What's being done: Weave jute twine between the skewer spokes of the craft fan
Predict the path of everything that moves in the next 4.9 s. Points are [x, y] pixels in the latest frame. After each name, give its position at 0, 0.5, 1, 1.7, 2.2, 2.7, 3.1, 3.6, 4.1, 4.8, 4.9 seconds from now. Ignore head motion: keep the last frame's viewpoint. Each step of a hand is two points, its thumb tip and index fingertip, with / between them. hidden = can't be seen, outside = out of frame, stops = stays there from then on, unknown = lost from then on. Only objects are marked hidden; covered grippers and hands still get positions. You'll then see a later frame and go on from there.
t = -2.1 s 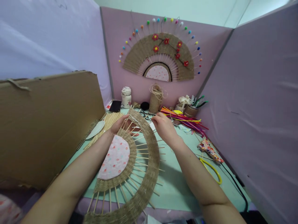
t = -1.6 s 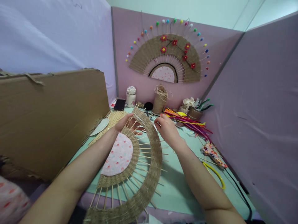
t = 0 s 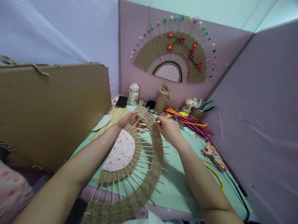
thin strand of jute twine: [156, 121] [156, 121] [159, 122] [159, 121] [160, 121] [160, 120] [160, 121] [160, 120] [161, 120] [166, 131] [167, 132]
right hand: [159, 123]/[156, 122] [158, 123]/[156, 123] [160, 123]/[159, 119] [158, 121]/[161, 117] [159, 120]/[161, 118] [158, 121]/[161, 118] [158, 122]/[161, 119] [158, 120]/[160, 118] [159, 120]/[161, 118] [163, 115]/[161, 121] [162, 115]/[161, 122]

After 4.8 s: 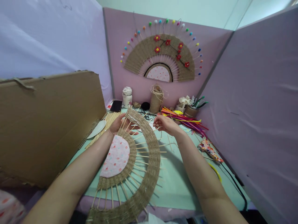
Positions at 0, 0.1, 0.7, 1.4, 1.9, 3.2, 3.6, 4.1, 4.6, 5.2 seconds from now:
thin strand of jute twine: [161, 132] [161, 132] [161, 134] [154, 120] [152, 121] stops
right hand: [156, 116]/[155, 122] [156, 116]/[155, 123] [154, 121]/[151, 132] [154, 119]/[153, 119] [149, 120]/[150, 123] [150, 121]/[148, 121] [150, 121]/[149, 121] [150, 121]/[148, 122] [152, 118]/[148, 114] [151, 120]/[147, 114]

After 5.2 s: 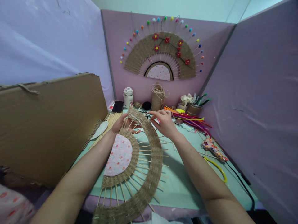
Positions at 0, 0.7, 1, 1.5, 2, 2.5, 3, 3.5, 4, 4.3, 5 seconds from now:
half-woven jute and skewer fan: [135, 159] [135, 159] [134, 158] [132, 154] [134, 156] stops
thin strand of jute twine: [151, 119] [153, 118] [159, 114] [155, 115] [152, 118] [151, 119] [150, 120] [150, 120] [154, 116] [150, 120] [158, 114]
left hand: [130, 113]/[139, 116] [129, 113]/[139, 116] [128, 112]/[137, 115] [124, 110]/[133, 114] [130, 111]/[138, 115] stops
right hand: [152, 120]/[148, 113] [153, 118]/[150, 112] [158, 113]/[157, 107] [157, 112]/[153, 115] [154, 117]/[148, 121] [153, 118]/[148, 121] [152, 119]/[148, 123] [151, 120]/[148, 125] [155, 117]/[151, 113] [152, 121]/[147, 114] [158, 115]/[154, 110]

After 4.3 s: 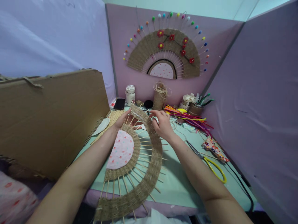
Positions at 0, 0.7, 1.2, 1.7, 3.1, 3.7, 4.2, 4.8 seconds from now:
half-woven jute and skewer fan: [136, 153] [136, 154] [135, 154] [133, 153] [132, 146] [134, 143] [134, 140] [134, 140]
thin strand of jute twine: [152, 118] [160, 113] [158, 124] [161, 126] [159, 130] [161, 126] stops
left hand: [132, 109]/[141, 114] [131, 110]/[140, 114] [129, 113]/[139, 115] [130, 111]/[138, 114] [124, 106]/[133, 107] [122, 106]/[132, 107] [120, 104]/[130, 105] [117, 103]/[127, 105]
right hand: [154, 119]/[149, 112] [160, 114]/[157, 108] [166, 116]/[155, 122] [163, 125]/[160, 128] [160, 132]/[157, 132] [162, 128]/[160, 128] [167, 121]/[161, 126] [168, 120]/[160, 128]

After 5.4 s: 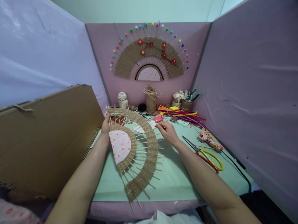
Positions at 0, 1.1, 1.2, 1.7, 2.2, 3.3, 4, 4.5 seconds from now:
half-woven jute and skewer fan: [133, 141] [134, 137] [134, 136] [134, 134] [135, 134] [142, 128] [136, 125] [146, 136]
thin strand of jute twine: [156, 125] [158, 124] [158, 123] [159, 123] [159, 126] hidden hidden [171, 114]
left hand: [109, 112]/[119, 111] [104, 112]/[114, 111] [103, 112]/[113, 111] [101, 112]/[109, 110] [102, 113]/[110, 111] [132, 129]/[134, 126] [128, 127]/[129, 123] [136, 134]/[140, 132]
right hand: [156, 125]/[155, 129] [159, 121]/[157, 127] [158, 122]/[158, 127] [160, 122]/[158, 126] [158, 124]/[159, 129] [159, 125]/[160, 127] [167, 125]/[159, 131] [173, 114]/[173, 113]

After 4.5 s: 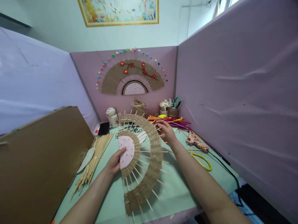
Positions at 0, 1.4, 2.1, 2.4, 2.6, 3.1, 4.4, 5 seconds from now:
half-woven jute and skewer fan: [137, 149] [120, 137] [120, 137] [122, 137] [122, 138] [129, 145] [132, 151] [132, 151]
thin strand of jute twine: [156, 124] [146, 134] [147, 134] [148, 134] [148, 135] [150, 142] [151, 144] [151, 140]
left hand: [127, 149]/[132, 147] [110, 142]/[111, 136] [109, 141]/[110, 136] [111, 142]/[111, 137] [112, 142]/[113, 138] [119, 146]/[120, 143] [149, 144]/[150, 145] [149, 144]/[150, 145]
right hand: [158, 124]/[158, 123] [147, 135]/[145, 136] [148, 135]/[146, 135] [149, 135]/[147, 135] [148, 135]/[147, 136] [150, 143]/[150, 145] [152, 145]/[152, 146] [152, 140]/[151, 142]

